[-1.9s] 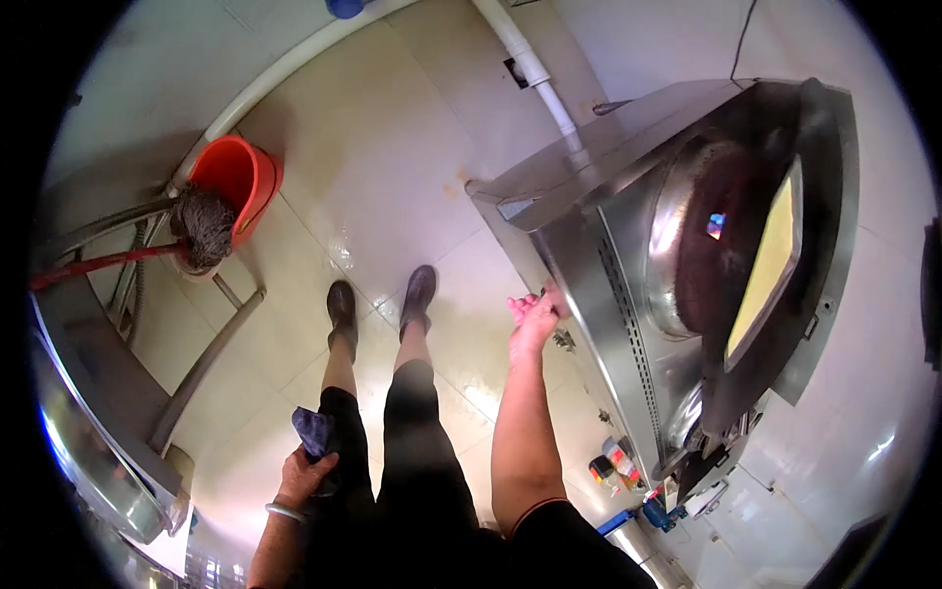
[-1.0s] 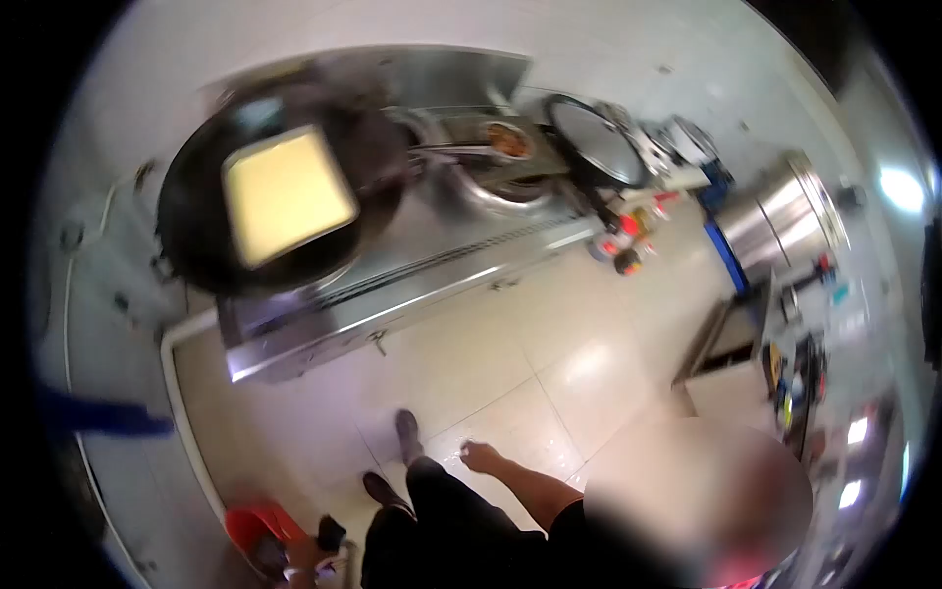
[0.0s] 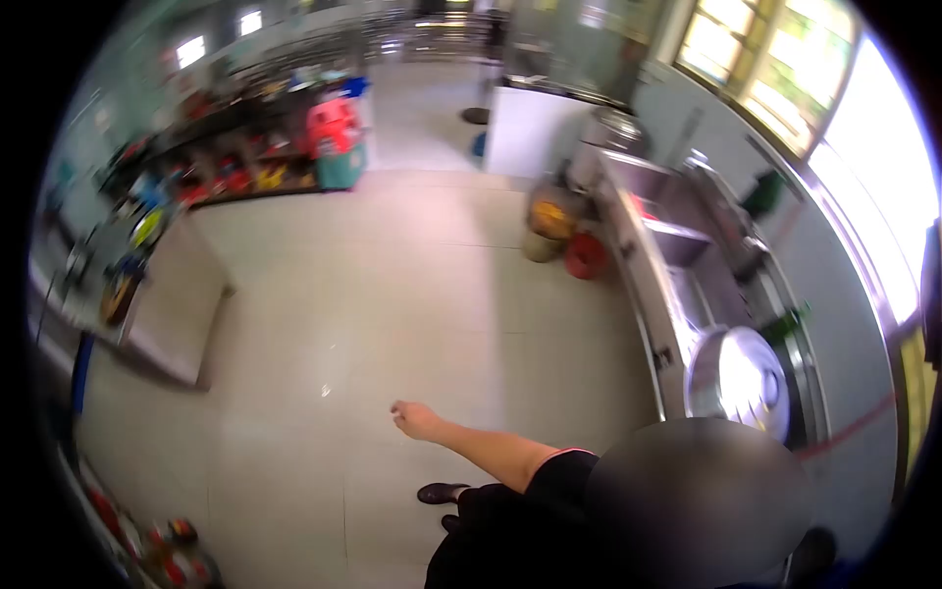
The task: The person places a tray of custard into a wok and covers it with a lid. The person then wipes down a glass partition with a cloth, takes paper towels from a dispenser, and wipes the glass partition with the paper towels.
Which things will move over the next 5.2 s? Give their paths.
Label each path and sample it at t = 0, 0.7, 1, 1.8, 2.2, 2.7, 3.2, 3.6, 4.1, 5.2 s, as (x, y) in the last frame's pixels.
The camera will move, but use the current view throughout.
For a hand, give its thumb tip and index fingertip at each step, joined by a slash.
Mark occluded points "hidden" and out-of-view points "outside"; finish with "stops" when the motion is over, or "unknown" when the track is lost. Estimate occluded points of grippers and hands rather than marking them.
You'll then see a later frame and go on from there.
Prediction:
large steel wok lid: (737, 386) (735, 404) (737, 410) outside hidden hidden hidden hidden hidden hidden
dark gray rag: hidden (504, 442) (568, 379) (605, 449) (604, 550) (653, 556) outside outside (489, 555) hidden
left hand: (388, 553)/(376, 552) (523, 458)/(506, 450) (581, 408)/(572, 397) (591, 459)/(593, 448) (595, 553)/(599, 538) (647, 564)/(646, 554) outside outside (483, 546)/(508, 548) (421, 442)/(427, 433)
right hand: (396, 419)/(393, 412) (769, 387)/(771, 387) (766, 394)/(767, 390) unknown

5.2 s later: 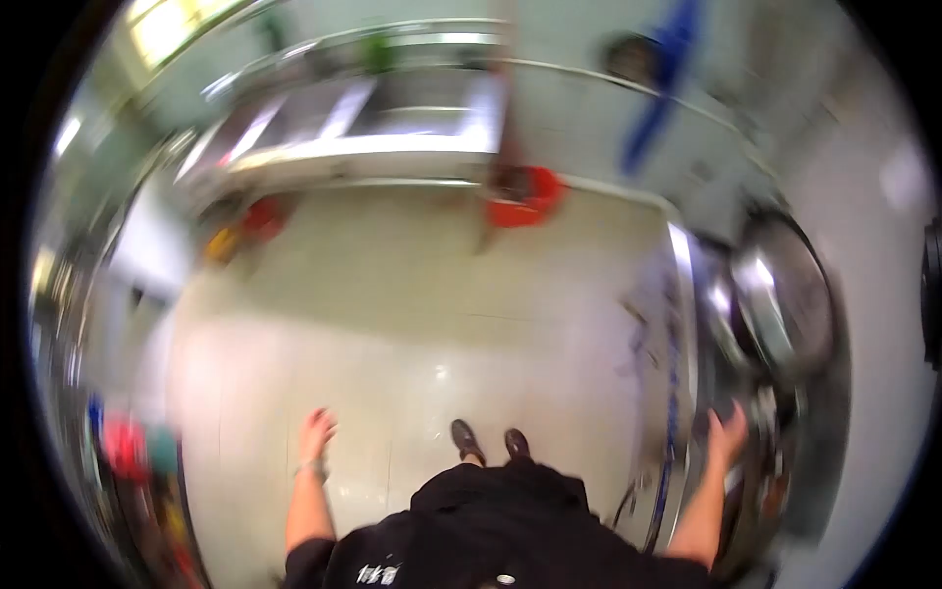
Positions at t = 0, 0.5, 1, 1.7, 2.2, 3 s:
left hand: (328, 420)/(326, 412) (428, 566)/(430, 563) outside outside unknown
right hand: (712, 410)/(732, 398) (523, 446)/(507, 431) (368, 501)/(364, 491) (202, 512)/(203, 507) (208, 532)/(208, 525) (133, 542)/(135, 543)

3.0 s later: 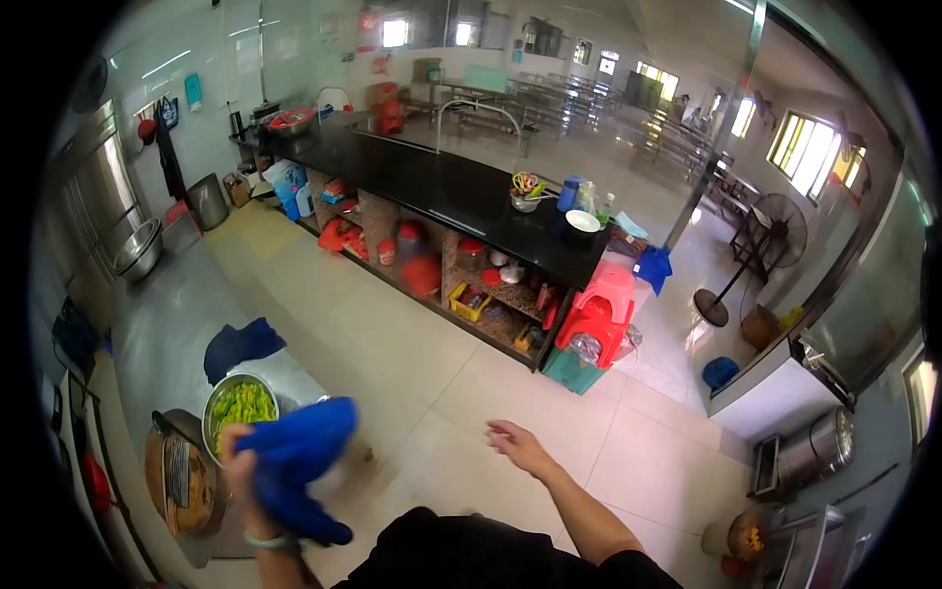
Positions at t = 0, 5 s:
blue and dark gray cloth: (297, 464) (659, 113)
left hand: (242, 458)/(249, 435) (474, 207)/(462, 194)
right hand: (496, 441)/(491, 428) (665, 100)/(675, 105)

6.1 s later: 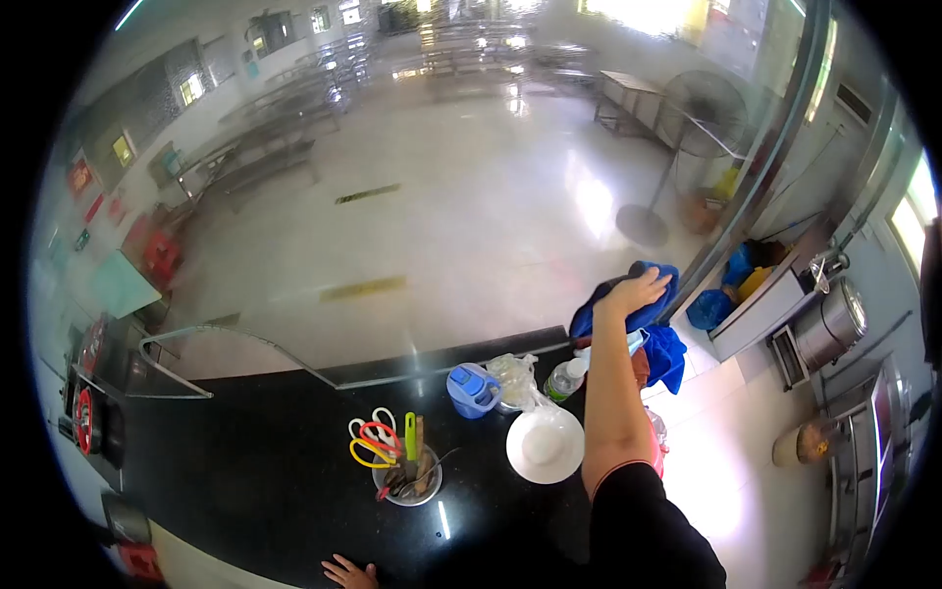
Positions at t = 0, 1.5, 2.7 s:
blue and dark gray cloth: (626, 299) (237, 249) (369, 383)
left hand: (375, 564)/(335, 553) (372, 564)/(330, 556) (351, 517)/(329, 503)
right hand: (653, 267)/(667, 271) (281, 312)/(250, 301) (378, 391)/(379, 389)

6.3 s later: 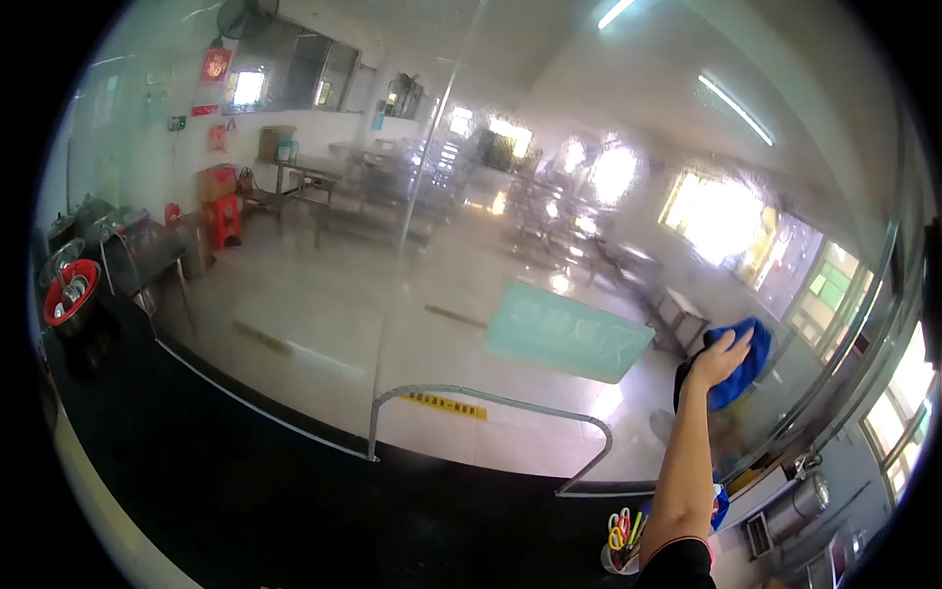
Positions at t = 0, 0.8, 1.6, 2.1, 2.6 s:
blue and dark gray cloth: hidden (505, 377) (593, 492) (656, 476) (678, 422)

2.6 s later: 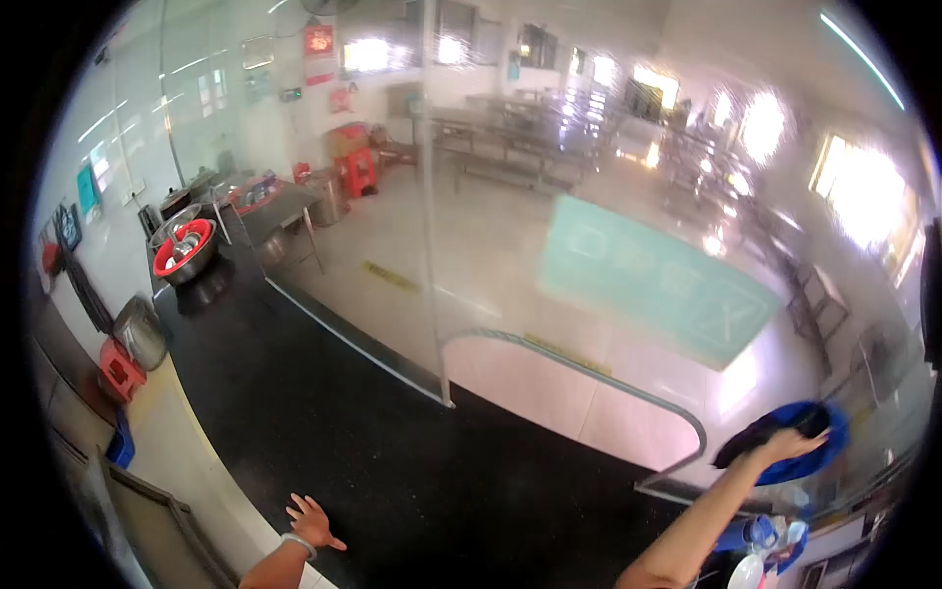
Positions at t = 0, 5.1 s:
blue and dark gray cloth: (787, 440) (331, 174)
left hand: (348, 550)/(304, 501) (192, 385)/(193, 371)
right hand: (816, 420)/(828, 424) (346, 152)/(355, 129)

